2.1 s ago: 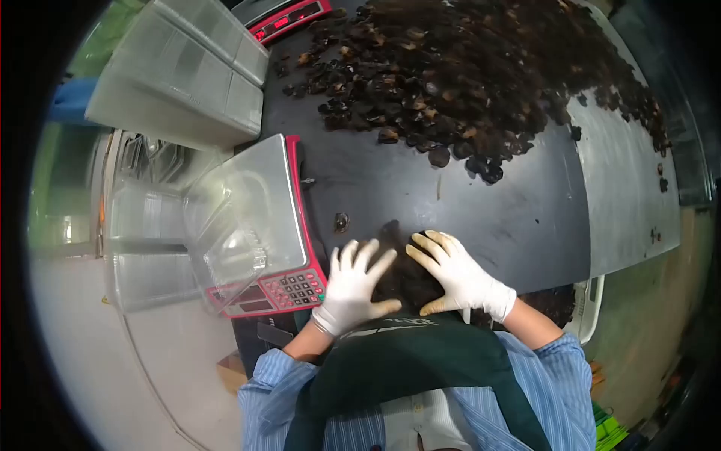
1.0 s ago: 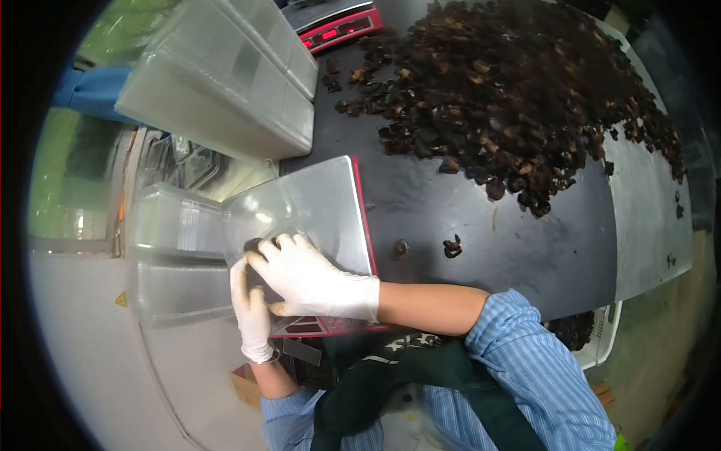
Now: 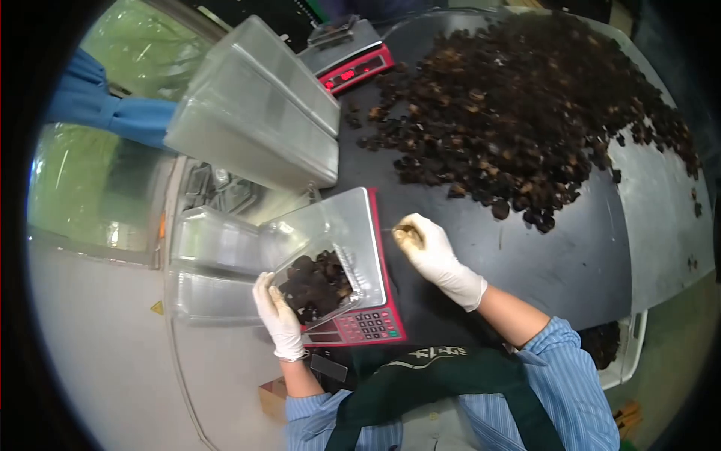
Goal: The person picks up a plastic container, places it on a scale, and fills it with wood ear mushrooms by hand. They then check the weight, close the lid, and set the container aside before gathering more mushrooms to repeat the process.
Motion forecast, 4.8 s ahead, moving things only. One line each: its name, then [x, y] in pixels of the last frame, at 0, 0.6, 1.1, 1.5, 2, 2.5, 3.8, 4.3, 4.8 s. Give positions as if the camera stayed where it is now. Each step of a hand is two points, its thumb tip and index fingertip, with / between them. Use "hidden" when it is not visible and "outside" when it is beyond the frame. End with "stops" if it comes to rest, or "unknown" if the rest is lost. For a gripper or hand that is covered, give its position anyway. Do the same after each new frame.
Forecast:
left hand: [273, 288]/[271, 276] [271, 298]/[269, 284] [307, 300]/[301, 294] [299, 296]/[296, 293] [326, 292]/[323, 289] [493, 287]/[493, 280] [359, 297]/[362, 287] [282, 294]/[280, 280] [259, 304]/[251, 289]
right hand: [389, 239]/[393, 232] [467, 338]/[457, 325] [487, 352]/[478, 346] [484, 346]/[483, 340] [521, 288]/[515, 285] [508, 258]/[505, 237] [489, 240]/[489, 224] [315, 293]/[279, 273] [463, 235]/[454, 223]

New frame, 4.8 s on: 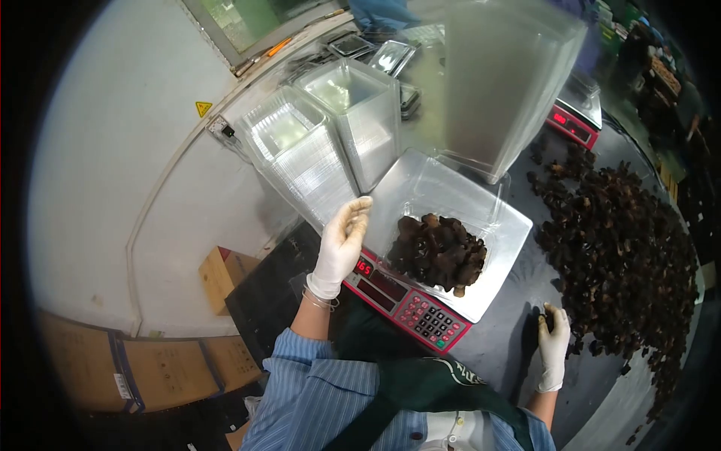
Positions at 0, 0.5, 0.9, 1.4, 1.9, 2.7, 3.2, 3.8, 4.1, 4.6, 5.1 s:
clear plastic clamshell container: [442, 237] [442, 237] [442, 237] [442, 237] [458, 257] [478, 284] [510, 366] outside outside hidden hidden
clear plastic clamshell container: hidden hidden hidden hidden hidden hidden hidden hidden [295, 121] [339, 156] [414, 233]
left hand: [364, 222]/[369, 201] [451, 261]/[461, 234] [458, 262]/[466, 238] [339, 221]/[333, 191] [384, 265]/[393, 267] [401, 295]/[403, 275] [432, 333]/[453, 294] [279, 90]/[266, 74] [258, 110]/[255, 107] [321, 167]/[313, 143] [437, 279]/[453, 240]
right hand: [544, 320]/[548, 307] [557, 309]/[556, 298] [499, 267]/[510, 240] [554, 255]/[552, 240] [509, 283]/[510, 256] [490, 315]/[496, 305] [498, 319]/[507, 320] [483, 325]/[479, 316] [498, 328]/[494, 320] [491, 338]/[487, 327] [587, 297]/[600, 291]

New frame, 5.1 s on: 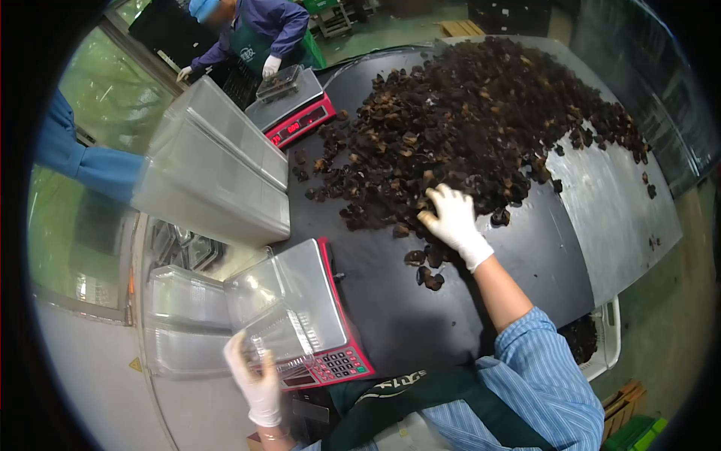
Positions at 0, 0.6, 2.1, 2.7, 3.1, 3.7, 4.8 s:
handful of wood ear mushrooms: hidden hidden [504, 289] [478, 295] [495, 277] [271, 331] [290, 331]
left hand: [268, 355]/[242, 332] [435, 279]/[428, 253] [431, 342]/[414, 312] [435, 331]/[444, 321] [258, 344]/[250, 332] [231, 351]/[230, 326] [413, 291]/[410, 280]
right hand: [424, 213]/[430, 194] [455, 262]/[461, 228] [512, 308]/[522, 283] [485, 303]/[478, 287] [501, 257]/[493, 253] [271, 334]/[263, 321] [463, 295]/[466, 258]

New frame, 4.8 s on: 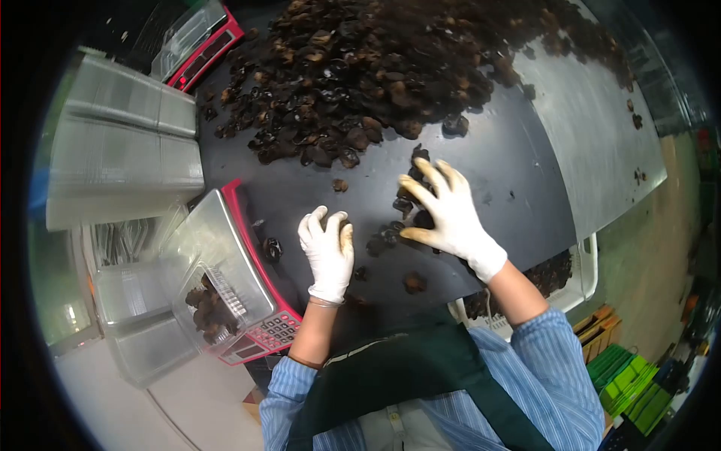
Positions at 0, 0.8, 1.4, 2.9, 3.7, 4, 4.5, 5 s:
handful of wood ear mushrooms: [415, 197] [458, 222] [477, 151] [449, 267] [451, 275] [482, 249] [413, 289] [418, 279]
thin twig: hidden hidden hidden hidden [422, 277] [453, 227] stops
left hand: [348, 229]/[342, 217] [398, 225]/[392, 220] [389, 223]/[384, 200] [414, 286]/[410, 264] [394, 300]/[396, 299] [342, 292]/[352, 297] [365, 311]/[354, 291] [289, 246]/[282, 236]
right hand: [410, 230]/[409, 183] [449, 222]/[458, 214] [471, 152]/[468, 135] [433, 274]/[428, 267] [436, 278]/[433, 269] [467, 247]/[467, 231] [410, 299]/[399, 283] [413, 285]/[408, 275]

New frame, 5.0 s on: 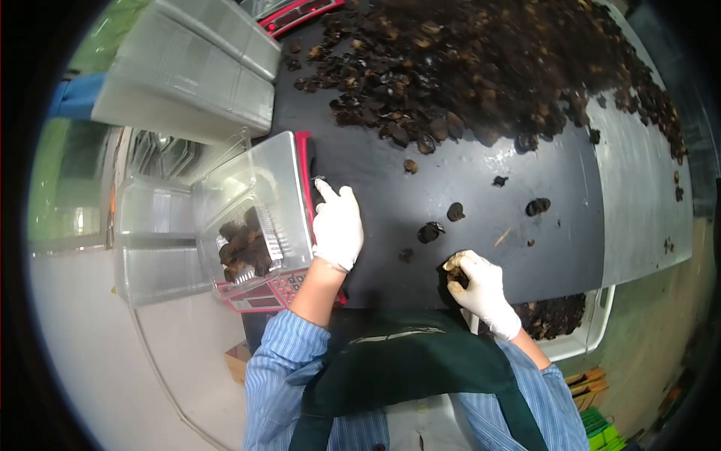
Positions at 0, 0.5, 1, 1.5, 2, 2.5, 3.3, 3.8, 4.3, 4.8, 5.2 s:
handful of wood ear mushrooms: [457, 276] [464, 270] [248, 241] [223, 252] hidden hidden hidden hidden hidden hidden hidden
left hand: [344, 209]/[340, 198] [383, 244]/[385, 235] [198, 245]/[206, 239] [179, 261]/[185, 240] [376, 294]/[369, 245] [492, 240]/[492, 198] [558, 322]/[581, 307] [517, 369]/[544, 365] [465, 294]/[487, 264] [413, 255]/[411, 218] [427, 196]/[425, 160]
right hand: [453, 280]/[452, 269] [458, 273]/[455, 265] [236, 256]/[223, 241] [254, 218]/[245, 198] [393, 247]/[379, 223] [579, 254]/[581, 255] [574, 349]/[579, 345] [571, 355]/[576, 352] [580, 261]/[583, 256] [511, 104]/[528, 94] [438, 211]/[436, 171]

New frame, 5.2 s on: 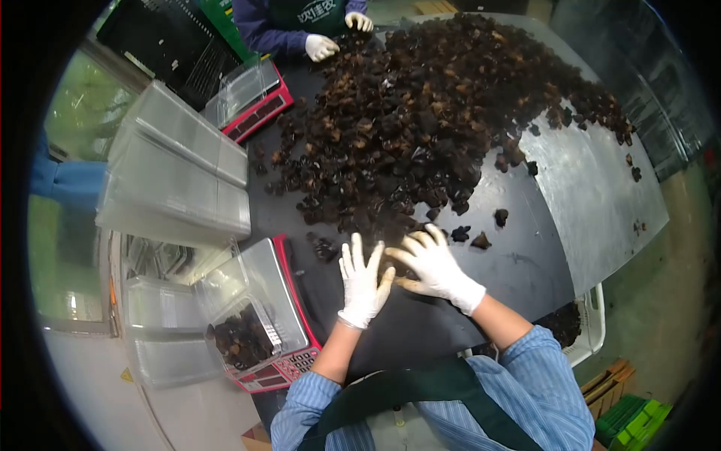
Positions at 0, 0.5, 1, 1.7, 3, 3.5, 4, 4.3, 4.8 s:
left hand: [390, 272]/[381, 243] [409, 356]/[420, 346] [372, 306]/[354, 278] [336, 247]/[309, 232] [329, 339]/[308, 310] [240, 333]/[236, 315] [209, 340]/[203, 323] [189, 346]/[186, 332] [268, 342]/[235, 312]
right hand: [401, 282]/[391, 251] [443, 329]/[439, 293] [472, 287]/[471, 272] [470, 295]/[471, 287] [392, 306]/[382, 294] [325, 283]/[318, 272] [239, 341]/[215, 322] [268, 301]/[261, 286] [260, 295]/[250, 291]

